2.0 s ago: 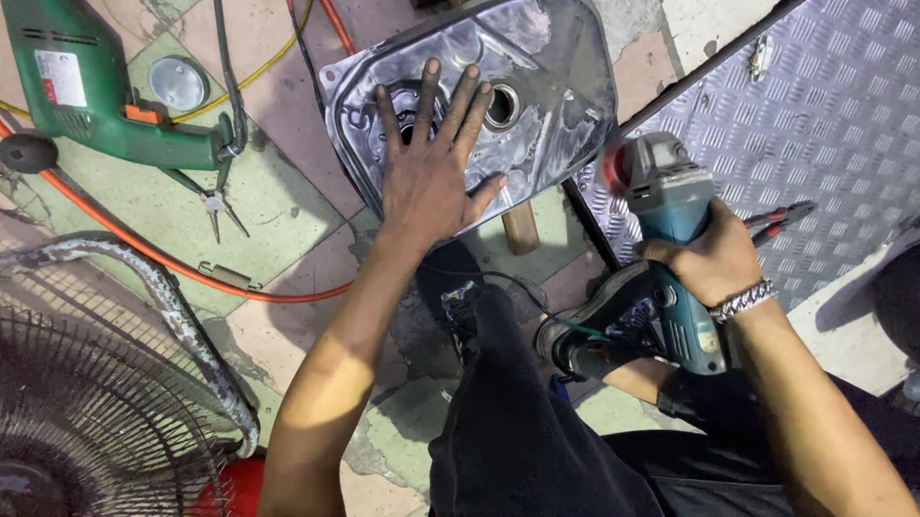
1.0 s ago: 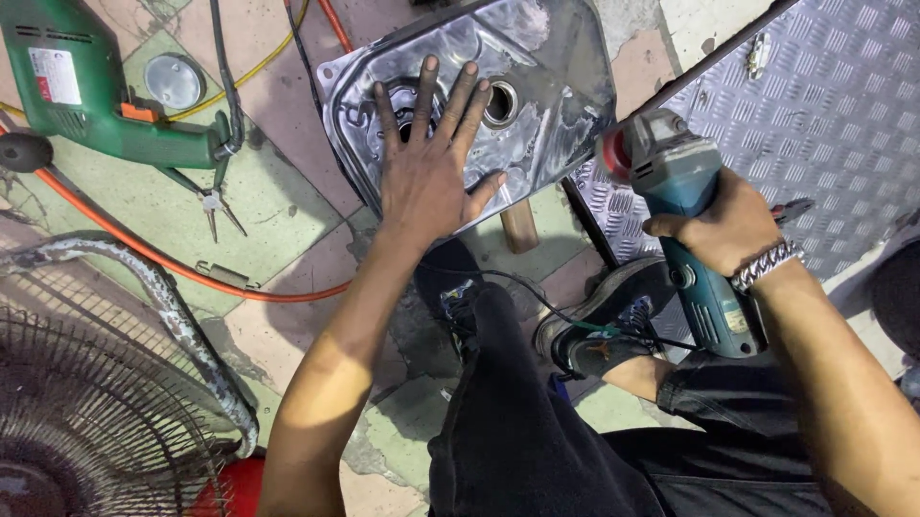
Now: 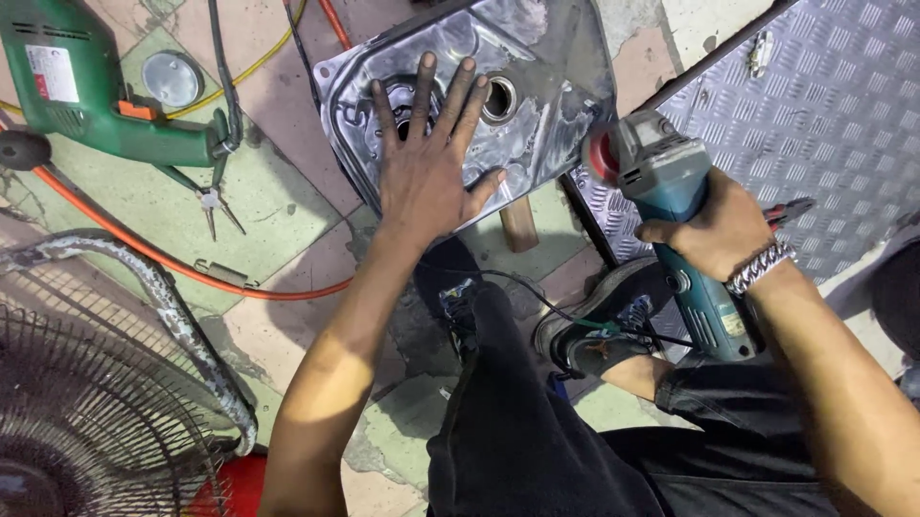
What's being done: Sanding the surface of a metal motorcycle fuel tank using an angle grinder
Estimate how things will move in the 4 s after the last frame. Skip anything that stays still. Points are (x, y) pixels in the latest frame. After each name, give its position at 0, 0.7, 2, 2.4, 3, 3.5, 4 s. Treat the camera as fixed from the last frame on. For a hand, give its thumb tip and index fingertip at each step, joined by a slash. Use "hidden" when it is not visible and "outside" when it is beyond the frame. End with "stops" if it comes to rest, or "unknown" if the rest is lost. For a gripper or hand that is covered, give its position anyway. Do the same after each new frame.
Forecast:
teal angle grinder: (678, 217) (678, 207) (691, 198) (679, 185) (655, 179) (651, 181) (646, 185)
right hand: (648, 237)/(684, 190) (650, 226)/(690, 185) (661, 218)/(700, 175) (656, 213)/(701, 163) (634, 214)/(695, 160) (631, 216)/(697, 160) (626, 218)/(688, 168)

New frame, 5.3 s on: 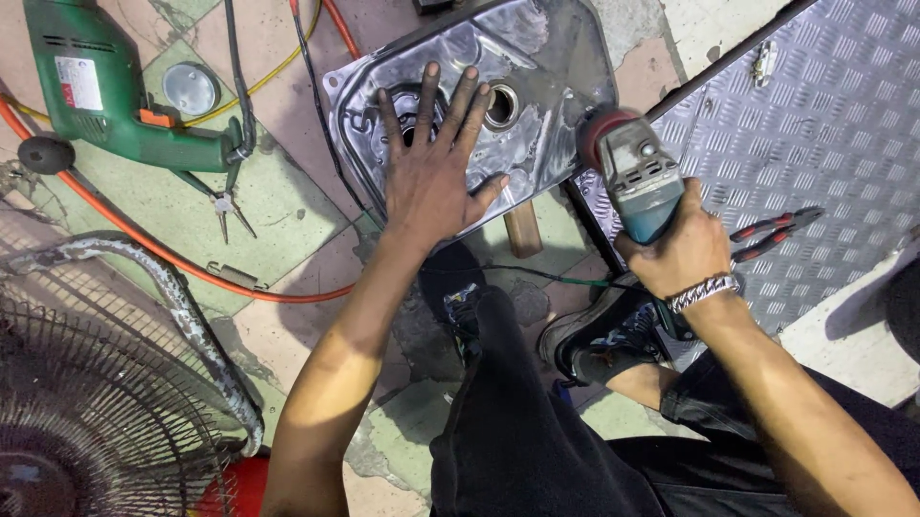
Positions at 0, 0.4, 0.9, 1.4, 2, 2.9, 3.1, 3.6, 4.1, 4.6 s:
teal angle grinder: (647, 205) (645, 240) (675, 264) (668, 263) (665, 257) (659, 263) (656, 263) (654, 264) stops
metal motorcycle fuel tank: (473, 112) (463, 102) (497, 138) stops
left hand: (508, 178)/(484, 86) (510, 166)/(469, 75) (523, 216)/(512, 117) stops
right hand: (631, 236)/(690, 184) (627, 274)/(666, 220) (657, 295)/(690, 242) (652, 292)/(689, 246) (653, 286)/(692, 242) (656, 295)/(694, 249) (656, 295)/(694, 237) (650, 297)/(701, 228) (653, 295)/(695, 234) (652, 304)/(689, 243)

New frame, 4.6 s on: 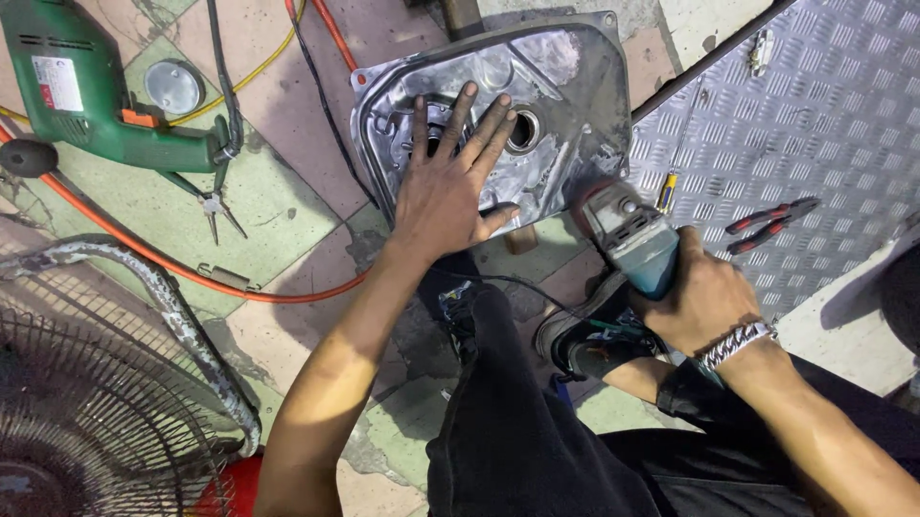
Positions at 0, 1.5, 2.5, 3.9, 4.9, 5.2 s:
teal angle grinder: (648, 263) (674, 269) (667, 270) (674, 252) (659, 258) (642, 271)
left hand: (521, 214)/(510, 110) (526, 222)/(506, 129) (521, 217)/(510, 127) (523, 225)/(505, 131) (516, 218)/(508, 128) (519, 211)/(506, 122)
right hand: (650, 299)/(687, 237) (650, 295)/(682, 253) (633, 294)/(676, 257) (655, 279)/(698, 238) (636, 292)/(693, 236) (628, 308)/(675, 247)

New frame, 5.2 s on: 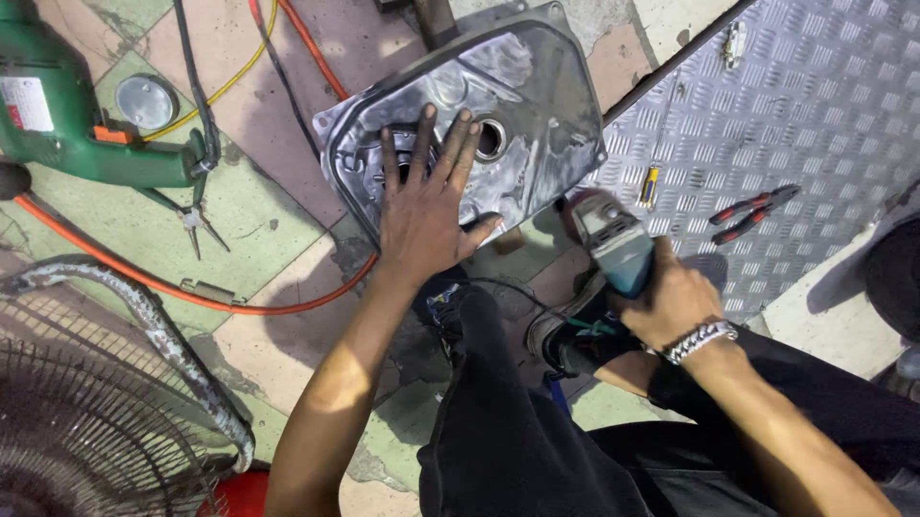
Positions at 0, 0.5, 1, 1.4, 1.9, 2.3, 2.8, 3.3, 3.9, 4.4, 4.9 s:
teal angle grinder: (625, 264) (632, 275) (635, 267) (654, 247) (663, 247) (661, 242) (661, 233) (655, 228) (643, 243) (652, 267) (656, 267)
metal motorcycle fuel tank: (464, 142) (463, 144) (464, 144) (464, 144) (463, 144) (463, 144) (461, 144) (461, 142) (460, 135) (447, 124) (446, 132)
left hand: (499, 213)/(478, 125) (500, 211)/(476, 125) (495, 218)/(477, 127) (496, 217)/(476, 126) (504, 221)/(472, 125) (506, 218)/(473, 123) (503, 218)/(471, 123) (506, 218)/(472, 125) (487, 221)/(480, 114) (490, 195)/(495, 55) (492, 155)/(454, 72)
right hand: (614, 302)/(657, 238) (605, 297)/(643, 255) (605, 290)/(644, 248) (621, 262)/(658, 227) (643, 269)/(671, 229) (637, 268)/(669, 218) (638, 258)/(674, 212) (629, 256)/(667, 208) (623, 277)/(658, 217) (644, 308)/(654, 243) (648, 304)/(656, 232)

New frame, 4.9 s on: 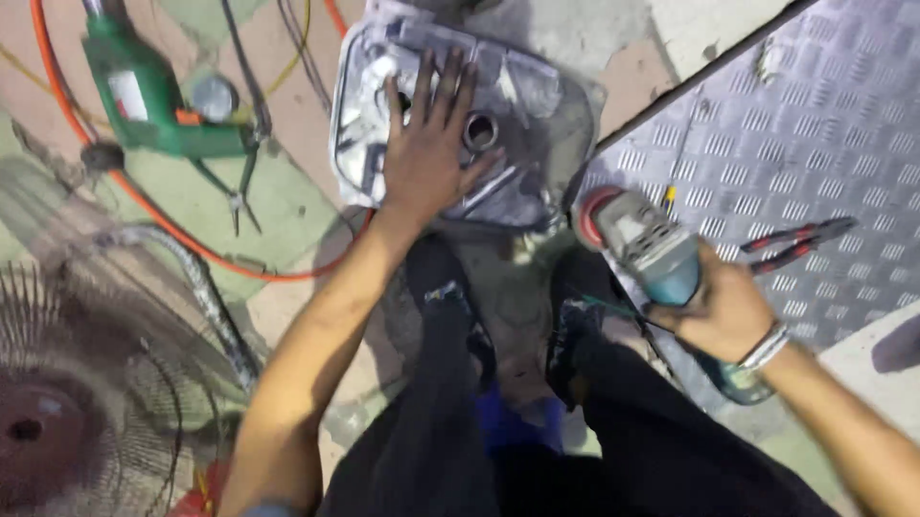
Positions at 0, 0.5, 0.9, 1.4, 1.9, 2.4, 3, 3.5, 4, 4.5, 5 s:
teal angle grinder: (671, 279) (625, 296) (614, 282) (609, 272) (611, 261) (641, 243) (621, 226) (611, 214) (643, 224) (648, 214) (648, 209)
left hand: (504, 149)/(470, 67) (500, 139)/(479, 74) (481, 125)/(478, 71) (481, 121)/(477, 66) stops
right hand: (660, 316)/(675, 242) (615, 334)/(640, 259) (605, 317)/(626, 256) (594, 304)/(631, 236) (597, 296)/(632, 230) (623, 270)/(661, 220) (610, 254)/(651, 203) (600, 241)/(645, 195) (620, 250)/(664, 191) (624, 242)/(661, 188) (627, 237)/(670, 178)

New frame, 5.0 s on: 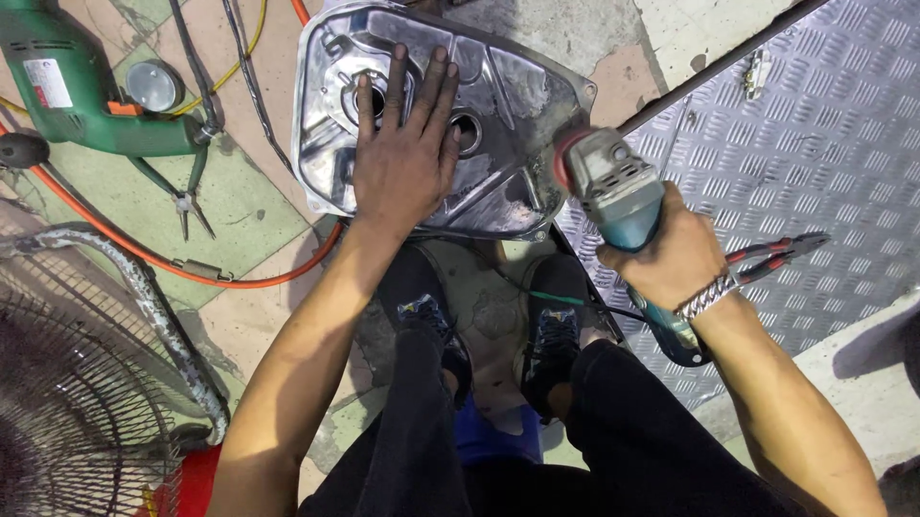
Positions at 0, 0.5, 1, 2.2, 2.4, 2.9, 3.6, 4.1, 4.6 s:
teal angle grinder: (630, 224) (626, 221) (618, 226) (596, 220) (593, 219) (586, 207) (588, 203) (596, 207) (595, 214)
right hand: (609, 253)/(652, 193) (610, 252)/(653, 195) (609, 257)/(656, 203) (589, 249)/(630, 201) (589, 242)/(632, 197) (577, 232)/(627, 191) (575, 230)/(623, 178) (585, 235)/(639, 174) (587, 246)/(633, 186)

